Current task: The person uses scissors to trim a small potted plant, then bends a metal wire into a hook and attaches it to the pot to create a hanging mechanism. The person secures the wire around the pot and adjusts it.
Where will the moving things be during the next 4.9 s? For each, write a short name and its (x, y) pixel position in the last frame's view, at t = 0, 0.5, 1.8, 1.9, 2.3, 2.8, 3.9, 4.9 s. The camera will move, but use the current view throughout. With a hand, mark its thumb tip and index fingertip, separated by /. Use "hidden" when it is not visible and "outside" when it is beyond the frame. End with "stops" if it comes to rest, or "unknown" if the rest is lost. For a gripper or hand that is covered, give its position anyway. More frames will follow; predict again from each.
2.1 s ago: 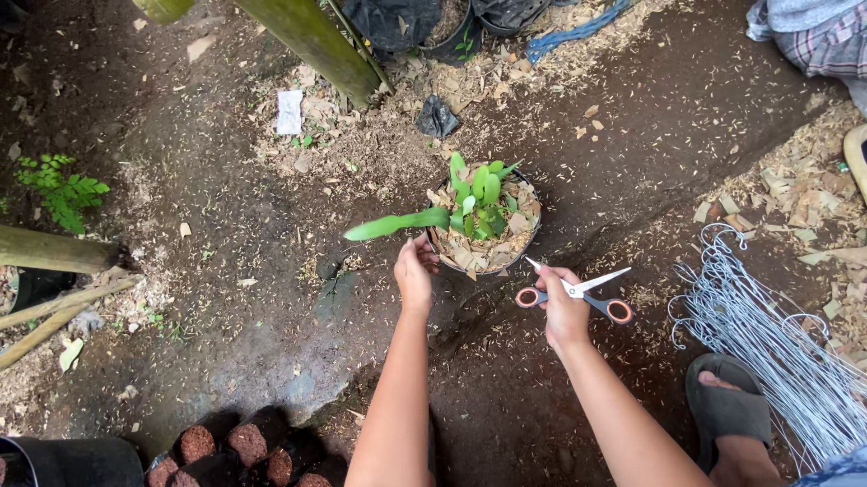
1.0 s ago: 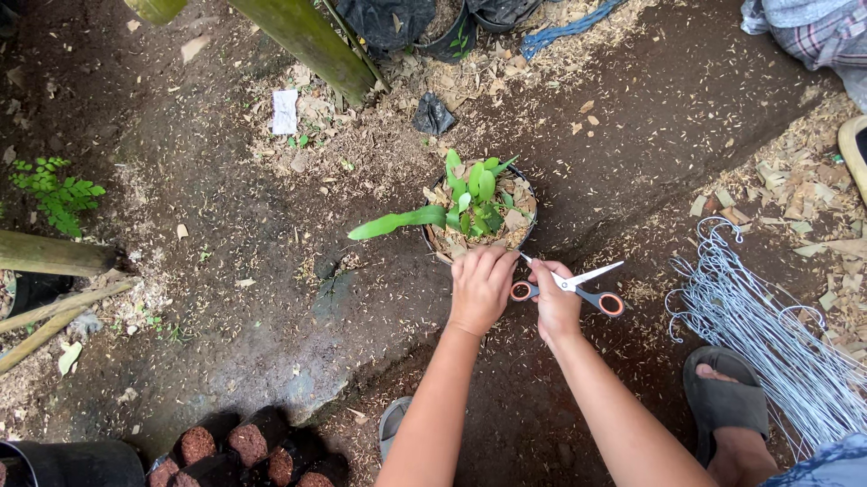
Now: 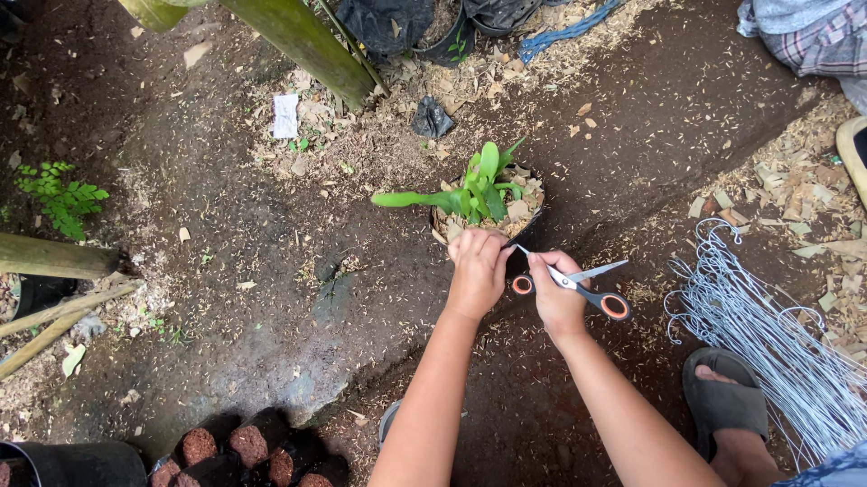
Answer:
scissors with gray and orange handles: (569, 281) (563, 269) (559, 274) (557, 264) (562, 251) (555, 261) (557, 347) (579, 299)
small green plant in black pot: (488, 211) (482, 202) (484, 201) (483, 201) (481, 197) (485, 196) (490, 228) (489, 232)
left hand: (511, 250)/(505, 242) (504, 238)/(497, 231) (497, 228)/(499, 228) (499, 230)/(499, 227) (497, 226)/(501, 223) (504, 239)/(509, 231) (493, 285)/(501, 276) (645, 343)/(626, 312)
right hand: (533, 257)/(531, 260) (527, 244)/(525, 250) (520, 242)/(533, 243) (519, 237)/(530, 241) (519, 229)/(523, 239) (523, 239)/(528, 238) (533, 312)/(538, 307) (650, 318)/(644, 284)

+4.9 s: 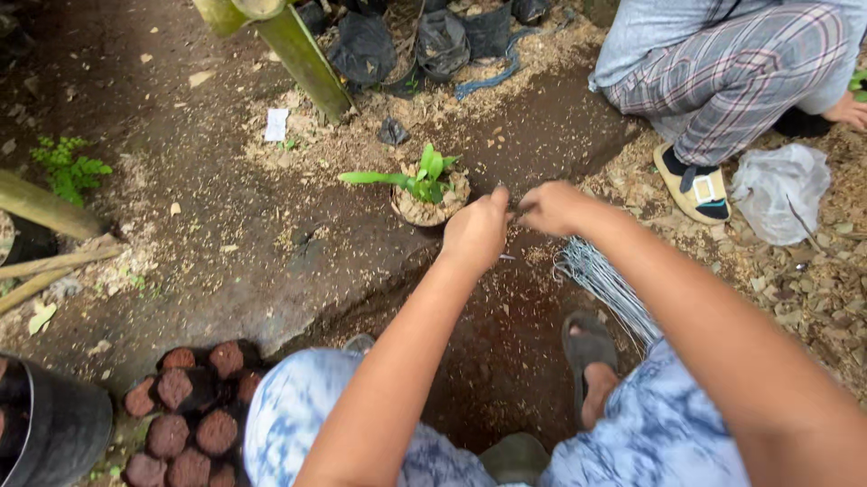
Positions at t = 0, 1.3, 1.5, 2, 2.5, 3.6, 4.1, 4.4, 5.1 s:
metal wire hanger with hook: hidden hidden hidden (628, 191) (540, 166) (478, 155) (462, 163) (467, 174) (471, 135)
left hand: (507, 218)/(498, 203) (592, 239)/(587, 217) (586, 239)/(581, 220) (569, 236)/(558, 217) (522, 139)/(559, 154) (473, 137)/(486, 134) (444, 117)/(456, 112) (446, 107)/(457, 102) (473, 104)/(486, 108)
right hand: (519, 222)/(518, 209) (647, 258)/(645, 261) (651, 253)/(654, 263) (614, 173)/(620, 178) (553, 179)/(553, 167) (510, 300)/(512, 296) (493, 307)/(493, 301) (499, 309)/(494, 303) (511, 270)/(495, 266)

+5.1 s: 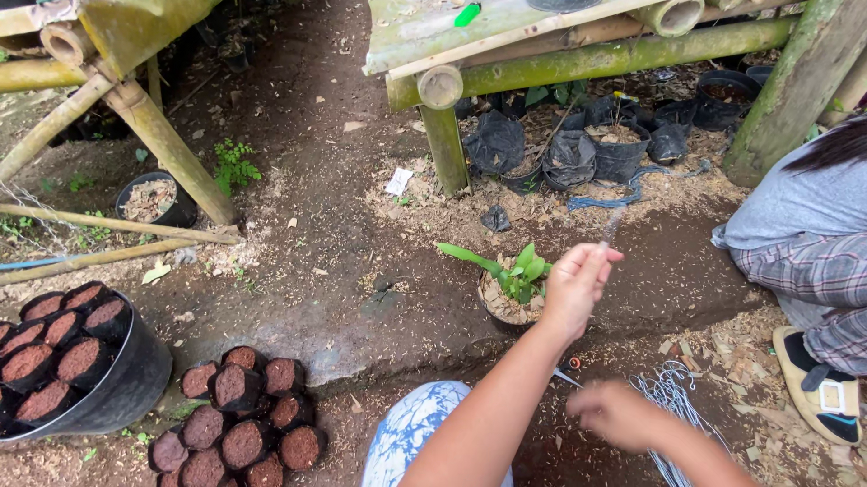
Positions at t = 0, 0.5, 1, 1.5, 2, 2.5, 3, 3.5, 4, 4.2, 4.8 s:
metal wire hanger with hook: (592, 277) (624, 292) (624, 299) (621, 315) (623, 336) (618, 337) (600, 355) (600, 344) (624, 310) (636, 312) (652, 312)
left hand: (603, 249)/(616, 257) (621, 297)/(632, 308) (618, 306)/(625, 310) (630, 310)/(634, 319) (634, 316)/(639, 325) (631, 312)/(637, 321) (615, 295)/(622, 304) (613, 288)/(622, 297) (625, 298)/(637, 314) (631, 304)/(641, 320) (614, 297)/(591, 320)
right hand: (588, 425)/(570, 411) (635, 295)/(623, 282) (634, 289)/(627, 283) (675, 287)/(686, 254) (664, 309)/(657, 289) (659, 304)/(661, 294) (639, 294)/(640, 282) (645, 298)/(646, 285) (677, 297)/(664, 295) (666, 309)/(656, 310) (678, 303)/(671, 302)

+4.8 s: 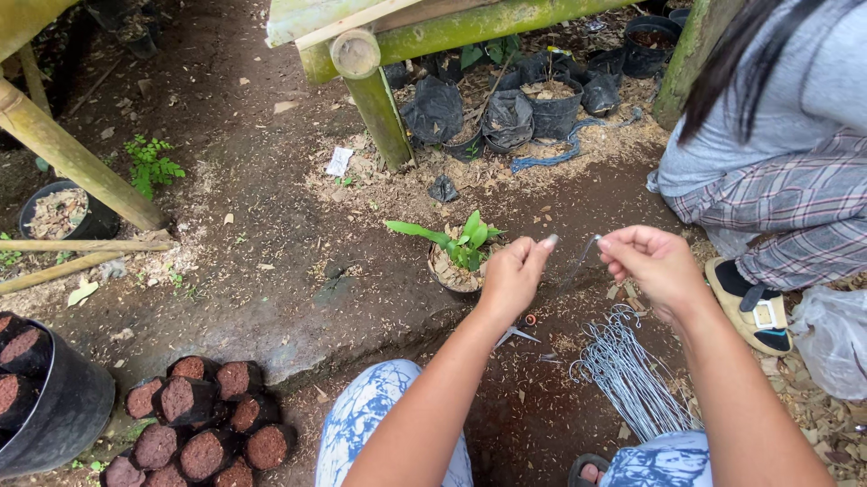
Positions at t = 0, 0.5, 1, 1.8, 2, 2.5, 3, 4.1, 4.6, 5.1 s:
metal wire hanger with hook: (585, 257) (533, 258) (536, 222) (575, 259) (568, 269) (570, 255) (566, 260) (500, 263) (506, 259) (521, 273)
left hand: (550, 248)/(532, 273) (531, 231)/(550, 235) (531, 232)/(542, 227) (570, 281)/(574, 280) (567, 296)/(565, 304) (554, 281)/(553, 283) (563, 287)/(566, 287) (489, 209)/(485, 211) (487, 212)/(493, 203) (489, 209)/(504, 200)
right hand: (606, 245)/(601, 245) (557, 345)/(551, 341) (582, 344)/(551, 293) (571, 244)/(567, 232) (579, 243)/(575, 235) (585, 258)/(577, 248) (578, 246)/(569, 245) (530, 301)/(533, 294) (568, 300)/(563, 295) (548, 316)/(544, 305)

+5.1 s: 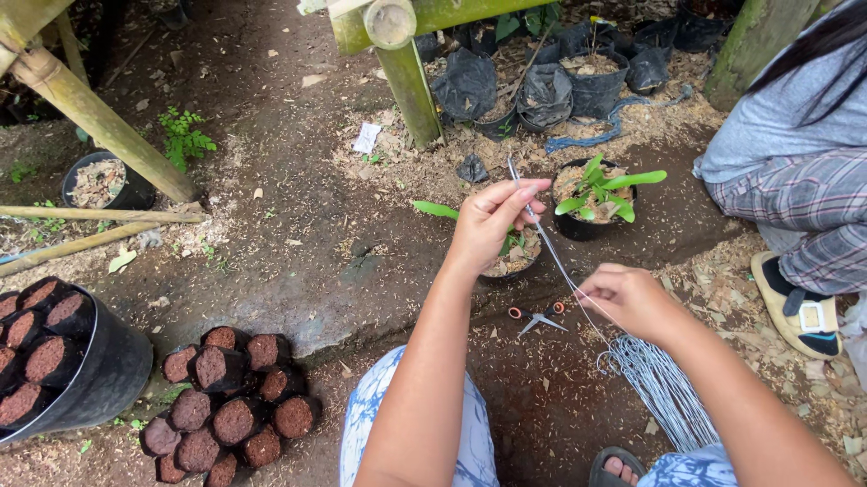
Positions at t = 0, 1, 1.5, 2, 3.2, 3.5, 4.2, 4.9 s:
metal wire hanger with hook: (557, 260) (551, 259) (547, 246) (536, 246) (500, 256) (521, 247) (581, 250) (558, 238)
left hand: (527, 191)/(543, 182) (521, 188)/(539, 179) (506, 180)/(519, 167) (508, 177)/(518, 166) (468, 167)/(473, 150) (516, 188)/(528, 179) (549, 213)/(554, 208) (537, 205)/(539, 193)
right hand: (582, 306)/(578, 294) (580, 296)/(578, 285) (628, 290)/(614, 285) (558, 341)/(554, 340) (539, 384)/(532, 378) (549, 360)/(553, 352) (603, 260)/(602, 250) (579, 293)/(565, 250)

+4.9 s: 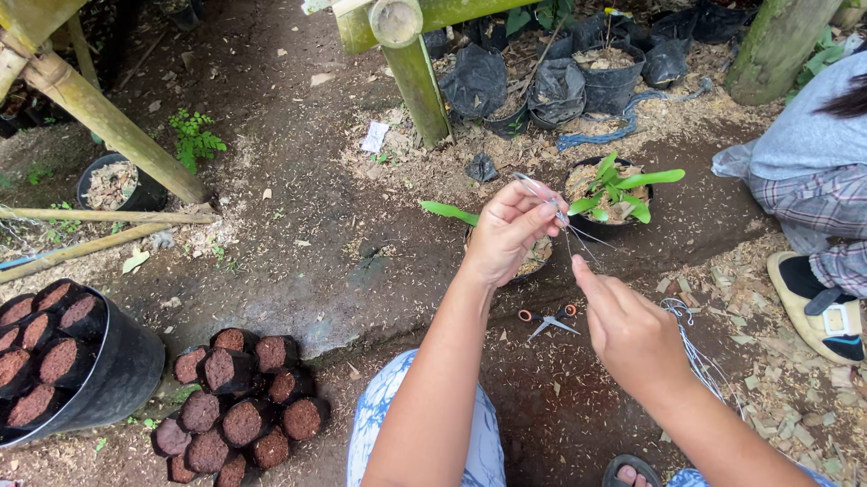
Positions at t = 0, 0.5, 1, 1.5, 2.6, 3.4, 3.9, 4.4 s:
metal wire hanger with hook: (570, 243) (562, 239) (558, 246) (586, 266) (515, 304) (498, 284) (524, 271) (568, 318)
left hand: (548, 208)/(550, 196) (529, 190)/(529, 181) (531, 208)/(541, 196) (566, 222)/(585, 210) (486, 255)/(493, 254) (463, 251)/(472, 248) (466, 278)/(469, 268) (538, 331)/(542, 325)
right hand: (593, 301)/(578, 257) (589, 307)/(580, 260) (576, 332)/(594, 325) (604, 284)/(603, 267) (658, 229)/(667, 230) (579, 194)/(585, 193) (531, 237)/(534, 235) (534, 309)/(538, 311)

